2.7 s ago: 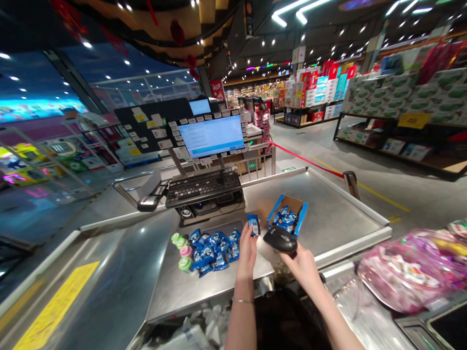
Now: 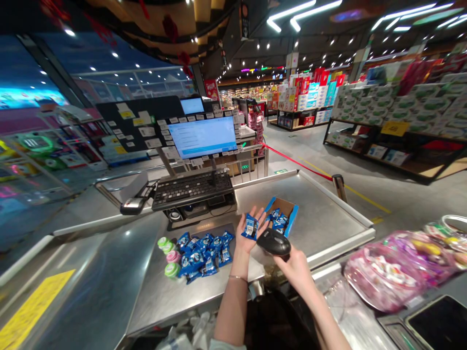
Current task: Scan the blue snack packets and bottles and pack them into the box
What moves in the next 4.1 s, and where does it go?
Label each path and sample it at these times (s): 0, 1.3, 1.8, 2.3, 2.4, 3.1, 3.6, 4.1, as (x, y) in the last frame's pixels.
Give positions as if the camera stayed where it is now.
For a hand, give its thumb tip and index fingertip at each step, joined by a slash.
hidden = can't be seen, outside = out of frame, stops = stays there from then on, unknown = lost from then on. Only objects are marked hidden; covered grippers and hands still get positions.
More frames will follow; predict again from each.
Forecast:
black handheld barcode scanner: (274, 244) (268, 243) (311, 229) (313, 231) (314, 229) (279, 241) (279, 241) (264, 247)
blue snack packet: hidden hidden hidden hidden hidden (260, 221) (259, 224) (193, 243)
left hand: (246, 214)/(256, 208) (225, 234)/(223, 226) (287, 225)/(285, 223) (289, 225)/(284, 223) (286, 223)/(283, 220) (267, 229)/(259, 217) (264, 230)/(258, 219) (197, 239)/(193, 239)
right hand: (277, 255)/(274, 248) (265, 250)/(268, 244) (302, 232)/(302, 240) (305, 232)/(303, 234) (306, 232)/(304, 233) (283, 252)/(283, 244) (283, 252)/(283, 243) (264, 257)/(265, 251)

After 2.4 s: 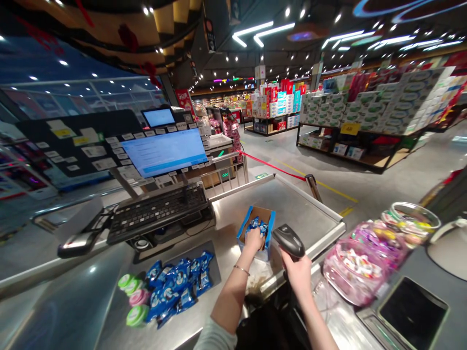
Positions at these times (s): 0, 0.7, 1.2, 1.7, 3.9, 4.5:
black handheld barcode scanner: (289, 241) (257, 260) (256, 260) (241, 270) (281, 240) (277, 248)
blue snack packet: hidden (236, 241) (235, 244) (162, 280) hidden hidden
left hand: (265, 235)/(263, 232) (243, 249)/(235, 235) (240, 250)/(234, 238) (166, 275)/(163, 274) (262, 248)/(252, 232) (246, 244)/(237, 231)
right hand: (281, 246)/(281, 247) (261, 273)/(262, 262) (261, 272)/(262, 261) (241, 283)/(244, 274) (278, 245)/(279, 246) (271, 257)/(273, 252)

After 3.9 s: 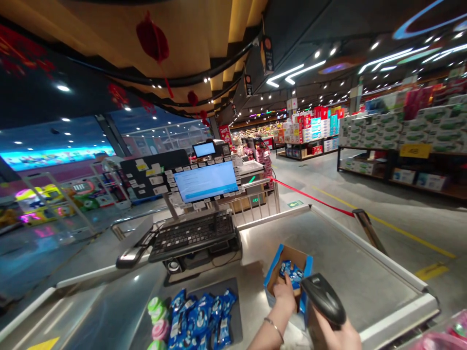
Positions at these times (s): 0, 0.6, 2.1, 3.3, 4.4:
black handheld barcode scanner: (323, 298) (316, 310) (269, 326) (324, 300) (290, 312)
blue snack packet: hidden (268, 284) (211, 313) hidden hidden
left hand: (297, 299)/(285, 273) (276, 291)/(265, 272) (218, 312)/(210, 302) (286, 277)/(291, 266) (255, 290)/(251, 273)
right hand: (318, 306)/(321, 306) (309, 323)/(312, 314) (267, 344)/(272, 334) (315, 310)/(319, 303) (290, 328)/(291, 314)

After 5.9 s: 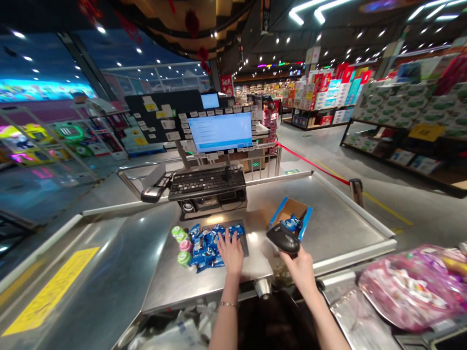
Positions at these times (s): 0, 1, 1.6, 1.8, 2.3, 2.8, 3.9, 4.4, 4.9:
black handheld barcode scanner: (283, 239) (328, 230) (323, 235) (308, 237) (293, 242) (289, 242) (278, 243) (314, 235) (328, 230)
blue snack packet: hidden hidden (284, 218) (272, 218) (268, 222) (256, 226) hidden hidden hidden
left hand: (239, 240)/(239, 232) (293, 224)/(288, 213) (285, 219)/(281, 214) (267, 217)/(272, 218) (261, 222)/(269, 223) (251, 225)/(255, 226) (249, 246)/(236, 232) (296, 239)/(292, 220) (298, 222)/(300, 215)
right hand: (283, 249)/(284, 241) (324, 236)/(324, 234) (319, 242)/(319, 237) (307, 248)/(306, 239) (296, 253)/(295, 245) (289, 252)/(289, 245) (278, 252)/(277, 249) (309, 241)/(310, 239) (324, 234)/(324, 234)

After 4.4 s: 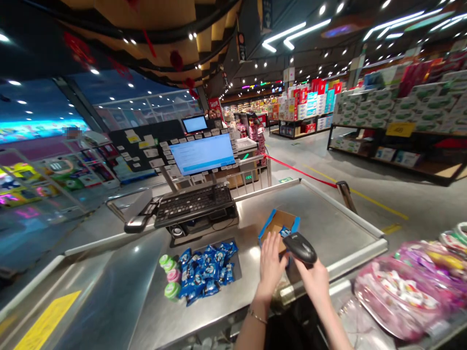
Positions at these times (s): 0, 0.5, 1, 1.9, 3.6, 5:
black handheld barcode scanner: (300, 249) (314, 242) (316, 242) (282, 255) (274, 257) hidden
left hand: (285, 255)/(279, 235) (289, 236)/(290, 228) unknown
right hand: (295, 256)/(298, 253) (310, 246)/(312, 246) (311, 246)/(312, 246) (283, 269)/(284, 259) (271, 266)/(274, 263) unknown

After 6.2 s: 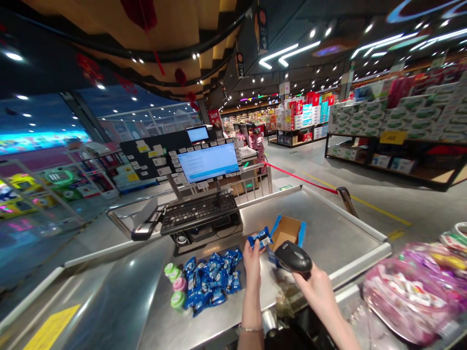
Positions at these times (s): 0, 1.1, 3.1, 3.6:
black handheld barcode scanner: (293, 259) (265, 271) (251, 266) (251, 266)
blue snack packet: (260, 239) (234, 257) hidden hidden
bunch of blue snack packets: (214, 278) (214, 278) (223, 276) (219, 275)
left hand: (258, 240)/(256, 235) (233, 258)/(228, 256) (223, 263)/(217, 263) (218, 264)/(212, 263)
right hand: (297, 268)/(296, 262) (266, 279)/(269, 273) (226, 264)/(227, 268) unknown

